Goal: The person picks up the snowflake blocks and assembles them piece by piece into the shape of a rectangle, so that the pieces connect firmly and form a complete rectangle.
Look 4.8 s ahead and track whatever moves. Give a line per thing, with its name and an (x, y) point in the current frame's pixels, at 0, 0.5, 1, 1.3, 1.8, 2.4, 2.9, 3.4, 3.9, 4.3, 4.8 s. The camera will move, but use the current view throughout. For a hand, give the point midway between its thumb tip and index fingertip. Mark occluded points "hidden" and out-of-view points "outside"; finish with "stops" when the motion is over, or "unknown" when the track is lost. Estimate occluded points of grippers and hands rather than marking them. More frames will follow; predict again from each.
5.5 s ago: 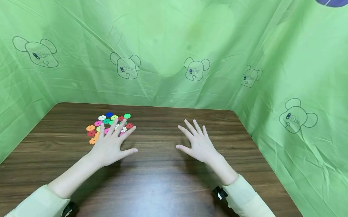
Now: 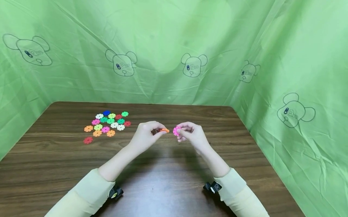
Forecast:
pink snowflake block: (177, 131) (177, 133) (175, 134) (174, 135) (174, 137) (180, 134) (186, 129) stops
orange snowflake block: (164, 130) (169, 131) (169, 132) (168, 134) (169, 134) (175, 133) (179, 129) (183, 131) (181, 132) stops
left hand: (166, 132) (169, 133) (170, 134) (169, 135) (169, 136) (153, 137) (128, 131) (113, 133) stops

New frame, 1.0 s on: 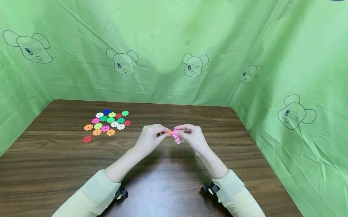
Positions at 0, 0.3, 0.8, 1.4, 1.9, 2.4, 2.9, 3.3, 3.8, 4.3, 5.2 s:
pink snowflake block: (176, 134) (175, 135) (174, 137) (181, 134) (187, 129) (190, 130) (188, 131) (187, 132) (188, 130) (186, 129) (179, 127)
orange snowflake block: (169, 133) (169, 134) (170, 134) (175, 133) (180, 129) (183, 131) (181, 133) (180, 133) (180, 131) (179, 130) (170, 128)
orange snowflake block: (110, 133) (110, 133) (110, 133) (110, 133) (110, 133) (110, 133) (111, 132) (111, 132) (111, 132) (121, 127) (149, 127)
left hand: (170, 134) (169, 136) (170, 136) (153, 137) (128, 131) (113, 132) (109, 133) (109, 133) (111, 131) (121, 126) (148, 124)
right hand: (174, 131) (173, 132) (172, 133) (177, 131) (180, 129) (182, 131) (180, 134) (179, 134) (178, 133) (178, 131) (169, 129)

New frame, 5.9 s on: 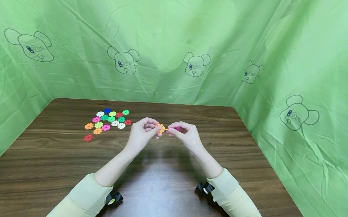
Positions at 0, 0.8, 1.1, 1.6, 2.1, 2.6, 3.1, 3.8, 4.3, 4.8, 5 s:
pink snowflake block: (177, 128) (178, 130) (178, 130) (177, 131) (184, 130) (194, 129) stops
orange snowflake block: (169, 128) (169, 130) (168, 130) (168, 131) (176, 129) (186, 128) stops
orange snowflake block: (160, 128) (161, 129) (161, 129) (162, 132) (168, 130) (179, 130) (182, 128) stops
left hand: (159, 126) (160, 127) (160, 127) (161, 129) (159, 130) (135, 131) (105, 131) (90, 137) (89, 138) (88, 137) (86, 138)
right hand: (168, 129) (167, 130) (167, 130) (166, 132) (171, 131) (181, 131) stops

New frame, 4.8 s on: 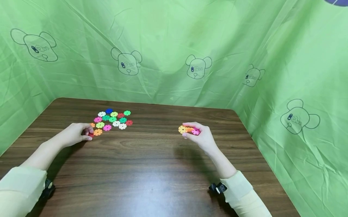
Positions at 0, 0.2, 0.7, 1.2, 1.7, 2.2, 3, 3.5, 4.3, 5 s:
pink snowflake block: (196, 131) (196, 131) (195, 132) (195, 132) (192, 129) (186, 128) (183, 130) (182, 131) (185, 132) (192, 132)
orange snowflake block: (189, 130) (189, 130) (188, 130) (188, 130) (185, 127) (179, 126) (176, 128) (175, 130) (178, 131) (185, 130)
orange snowflake block: (182, 129) (182, 130) (181, 130) (181, 130) (178, 127) (172, 126) (168, 129) (168, 131) (171, 132) (179, 131)
red snowflake block: (91, 136) (90, 136) (90, 135) (100, 131) (124, 123) (151, 122) (161, 127) (162, 128) (164, 129) (172, 130)
left hand: (89, 137) (87, 137) (87, 137) (98, 131) (123, 126) (150, 123) (161, 128) (161, 130) (156, 126) (128, 122)
right hand: (182, 130) (182, 130) (181, 131) (181, 131) (177, 128) (171, 127) (167, 130) (167, 131) (169, 132) (177, 132)

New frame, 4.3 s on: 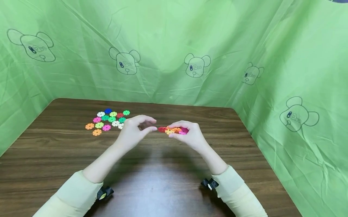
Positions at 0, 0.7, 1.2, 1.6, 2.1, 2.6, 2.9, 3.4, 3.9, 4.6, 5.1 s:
pink snowflake block: (184, 131) (191, 131) (192, 131) (192, 131) (191, 131) (190, 131) (190, 132) (189, 131) (188, 131) (185, 132) (182, 131)
orange snowflake block: (177, 130) (184, 129) (185, 129) (184, 130) (185, 129) (184, 130) (183, 131) (183, 129) (182, 129) (179, 130) (176, 131)
orange snowflake block: (170, 131) (178, 131) (178, 131) (178, 130) (178, 130) (177, 131) (177, 131) (176, 130) (175, 130) (172, 132) (170, 132)
red snowflake block: (163, 129) (171, 129) (172, 129) (171, 129) (171, 129) (171, 129) (171, 131) (170, 128) (169, 127) (166, 129) (165, 131)
white snowflake block: (121, 126) (121, 126) (121, 126) (122, 127) (124, 125) (124, 125) (124, 126) (127, 124) (141, 122) (156, 127) (157, 129)
left hand: (155, 126) (127, 122) (120, 126) (120, 129) (121, 128) (122, 127) (123, 127) (127, 122) (140, 121) (155, 125) (156, 127)
right hand: (168, 132) (176, 131) (177, 132) (177, 132) (177, 132) (176, 131) (175, 132) (175, 131) (173, 131) (170, 133) (166, 133)

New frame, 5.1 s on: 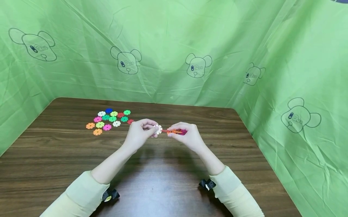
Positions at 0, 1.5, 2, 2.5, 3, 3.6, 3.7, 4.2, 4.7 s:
orange snowflake block: (171, 132) (175, 134) (175, 135) stops
white snowflake block: (158, 129) (164, 128) (163, 130) stops
red snowflake block: (130, 122) (130, 122) (130, 122) (130, 122) (130, 125) (129, 125) (130, 124) (139, 124) (149, 128)
left hand: (157, 127) (146, 119) (132, 118) (129, 123) (129, 127) (129, 127) (130, 127) (139, 126) (150, 130)

